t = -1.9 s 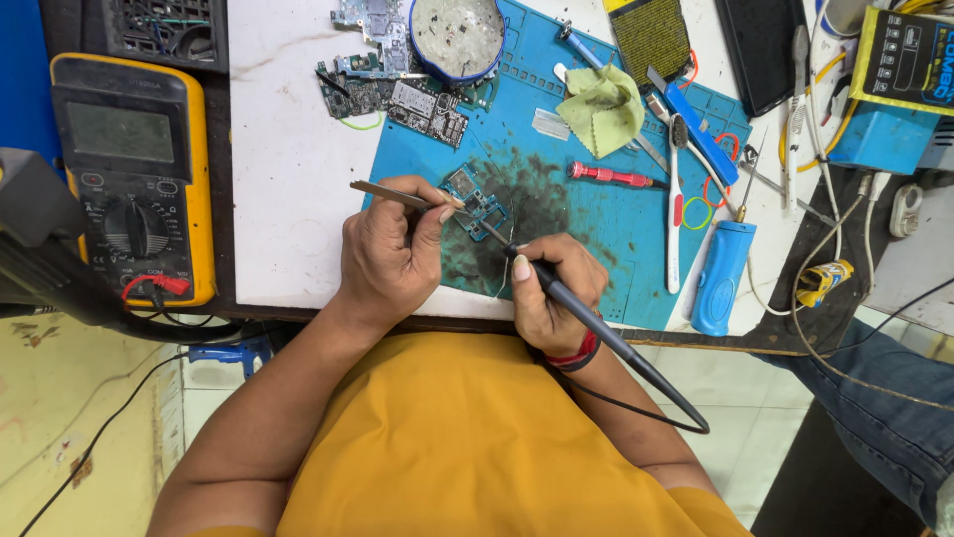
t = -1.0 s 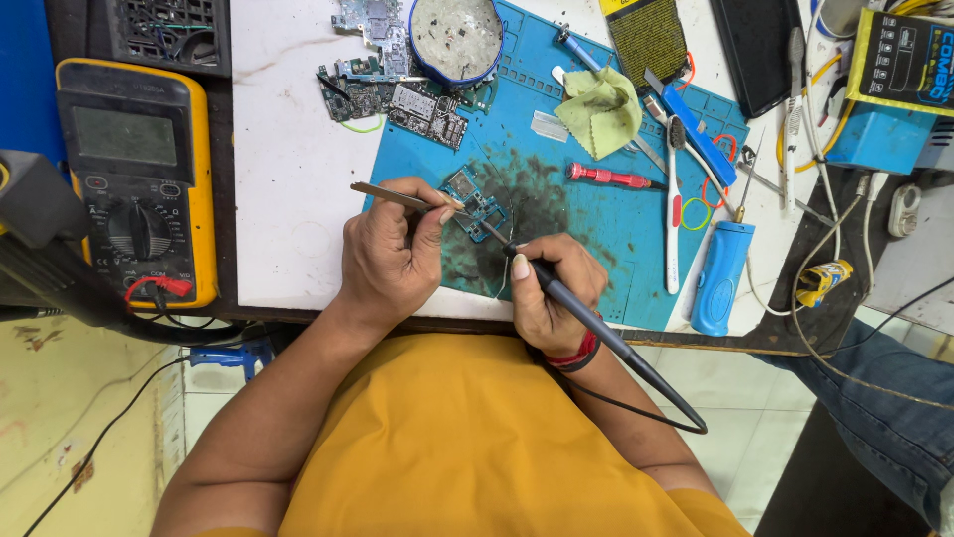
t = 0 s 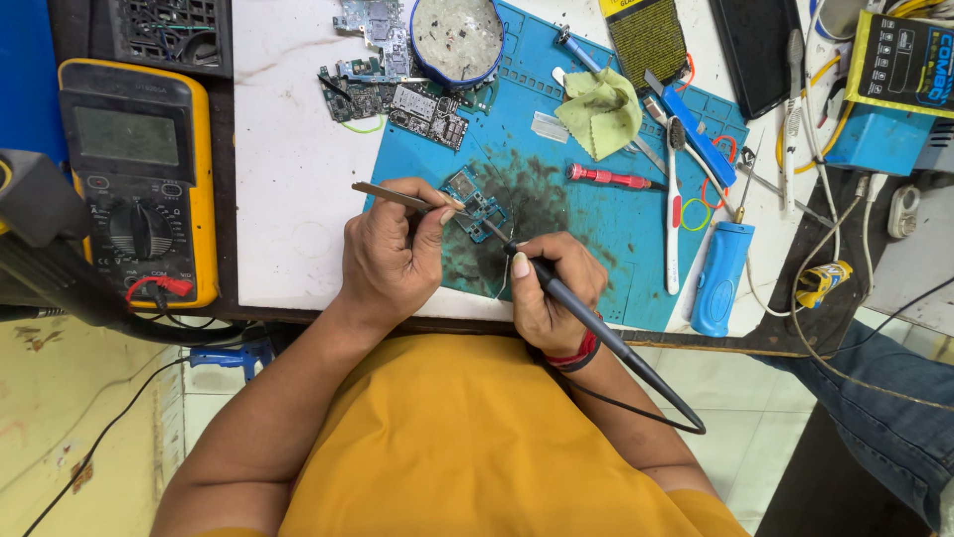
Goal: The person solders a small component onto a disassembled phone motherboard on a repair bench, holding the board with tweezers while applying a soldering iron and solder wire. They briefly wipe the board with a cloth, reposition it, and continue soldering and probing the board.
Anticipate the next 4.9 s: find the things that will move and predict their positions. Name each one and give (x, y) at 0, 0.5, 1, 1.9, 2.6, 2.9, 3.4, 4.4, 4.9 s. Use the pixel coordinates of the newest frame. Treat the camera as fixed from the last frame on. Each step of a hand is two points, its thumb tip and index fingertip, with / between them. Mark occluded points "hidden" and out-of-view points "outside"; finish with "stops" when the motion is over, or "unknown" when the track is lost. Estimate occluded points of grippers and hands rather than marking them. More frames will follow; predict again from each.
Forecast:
metal tweezers: (410, 201) (410, 202) (410, 201) (367, 175) (384, 18) (396, 29) (372, 31) (413, 220) (417, 222)
grey soldering iron: (578, 309) (578, 310) (579, 310) (504, 255) (504, 243) (506, 244) (528, 252) (561, 308) (559, 307)
left hand: (447, 205)/(435, 197) (447, 205)/(435, 195) (447, 203)/(435, 196) (409, 176)/(395, 162) (422, 10)/(406, 3) (432, 22)/(421, 19) (415, 21)/(402, 18) (454, 210)/(437, 207) (457, 212)/(443, 209)
right hand: (519, 254)/(528, 252) (521, 254)/(527, 252) (522, 252)/(529, 250) (471, 232)/(498, 184) (467, 230)/(495, 180) (468, 226)/(496, 179) (485, 224)/(530, 177) (516, 259)/(523, 249) (511, 259)/(519, 249)

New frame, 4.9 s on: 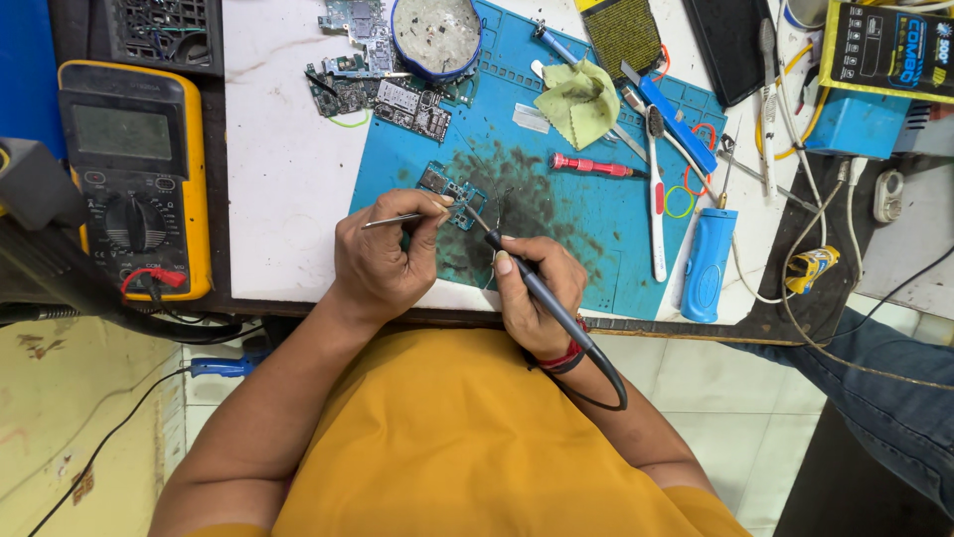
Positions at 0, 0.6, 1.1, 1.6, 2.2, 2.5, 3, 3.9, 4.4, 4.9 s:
metal tweezers: (405, 218) (401, 215) (401, 215) (398, 217) (410, 224) (410, 224) (404, 224) (365, 181) (374, 66) (386, 59)
grey soldering iron: (549, 300) (548, 301) (548, 298) (548, 301) (548, 300) (548, 300) (548, 300) (528, 268) stops
left hand: (445, 207)/(431, 204) (440, 207)/(425, 203) (441, 205)/(426, 201) (440, 206)/(425, 205) (447, 212)/(434, 212) (446, 213)/(432, 212) (442, 210)/(428, 211) (412, 172)/(392, 163) (411, 53)/(395, 48) (425, 44)/(417, 47)
right hand: (500, 254)/(507, 243) (502, 254)/(507, 244) (501, 256)/(509, 245) (503, 258)/(508, 248) (503, 257)/(508, 247) (502, 257)/(508, 247) (502, 257)/(508, 247) (500, 236)/(514, 202) (498, 239)/(530, 192) (495, 237)/(524, 191)

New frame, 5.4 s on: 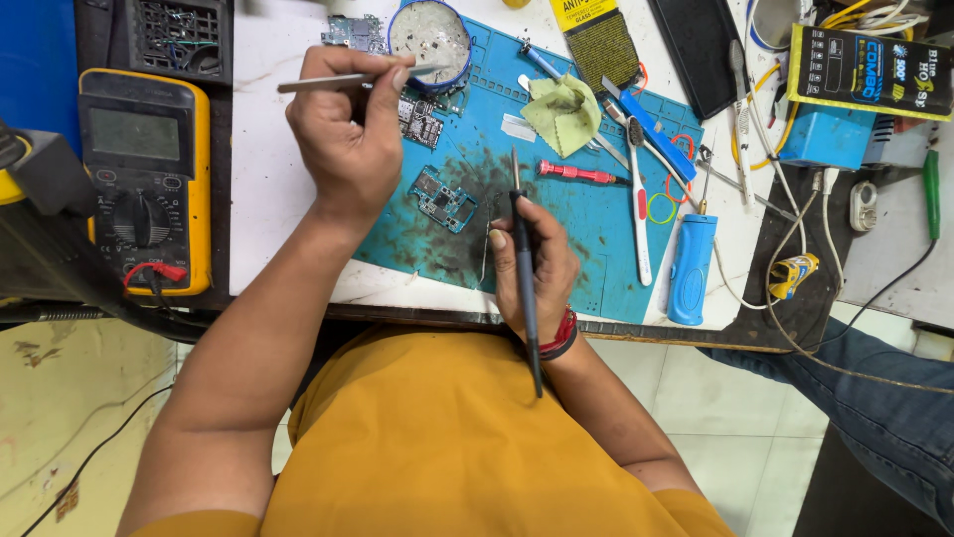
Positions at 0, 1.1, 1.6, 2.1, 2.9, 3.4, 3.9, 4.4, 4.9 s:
metal tweezers: (358, 79) (394, 242) (396, 242) (390, 237) (385, 235) (389, 234) (387, 235) (388, 235) (383, 219)
grey soldering iron: (525, 268) (542, 298) (543, 299) (543, 300) (553, 298) (544, 302) (541, 302) (546, 303) (506, 282)
left hand: (399, 66)/(382, 65) (432, 226)/(411, 227) (435, 227)/(414, 229) (427, 224)/(409, 222) (425, 223)/(406, 221) (427, 221)/(406, 220) (429, 223)/(408, 221) (428, 222)/(408, 221) (422, 211)/(403, 206)
right hand: (496, 233)/(522, 203) (495, 253)/(497, 247) (493, 253)/(496, 245) (493, 254)/(496, 246) (505, 257)/(515, 247) (498, 258)/(506, 257) (494, 256)/(504, 255) (502, 253)/(511, 251) (478, 237)/(486, 212)

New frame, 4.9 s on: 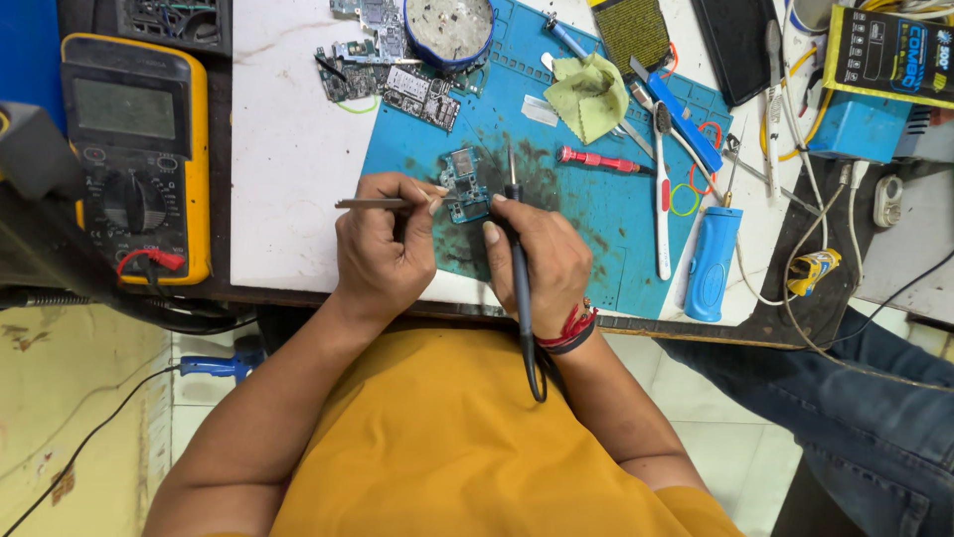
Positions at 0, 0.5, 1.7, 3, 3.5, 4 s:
grey soldering iron: (520, 272) (565, 304) stops
right hand: (491, 224)/(501, 197) (517, 249)/(523, 246) (510, 247)/(518, 248) stops

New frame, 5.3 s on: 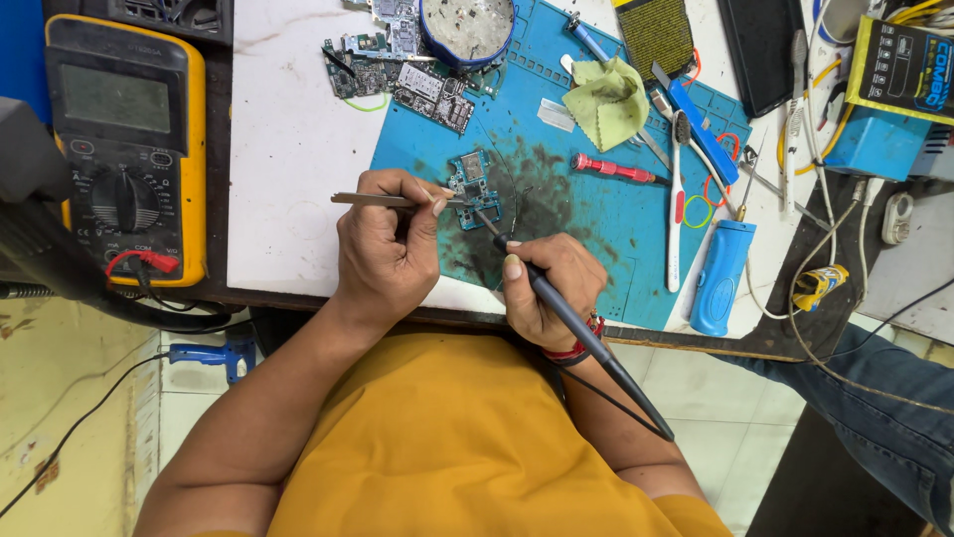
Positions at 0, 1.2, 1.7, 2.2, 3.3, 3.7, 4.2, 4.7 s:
metal tweezers: (395, 201) (393, 196) (376, 196) (382, 197) (393, 201) stops
grey soldering iron: (566, 313) (560, 279) (506, 250) (548, 261) (545, 329) (542, 341) (557, 328) (551, 329)
left hand: (438, 197)/(418, 189) (435, 193)/(414, 185) (415, 194)/(391, 182) (422, 195)/(400, 187) (432, 197)/(411, 191) stops
right hand: (511, 251)/(517, 253) (529, 235)/(534, 216) (462, 238)/(491, 184) (511, 236)/(553, 185) (495, 267)/(506, 258) (489, 272)/(499, 260) (511, 270)/(517, 264) (500, 268)/(511, 260)

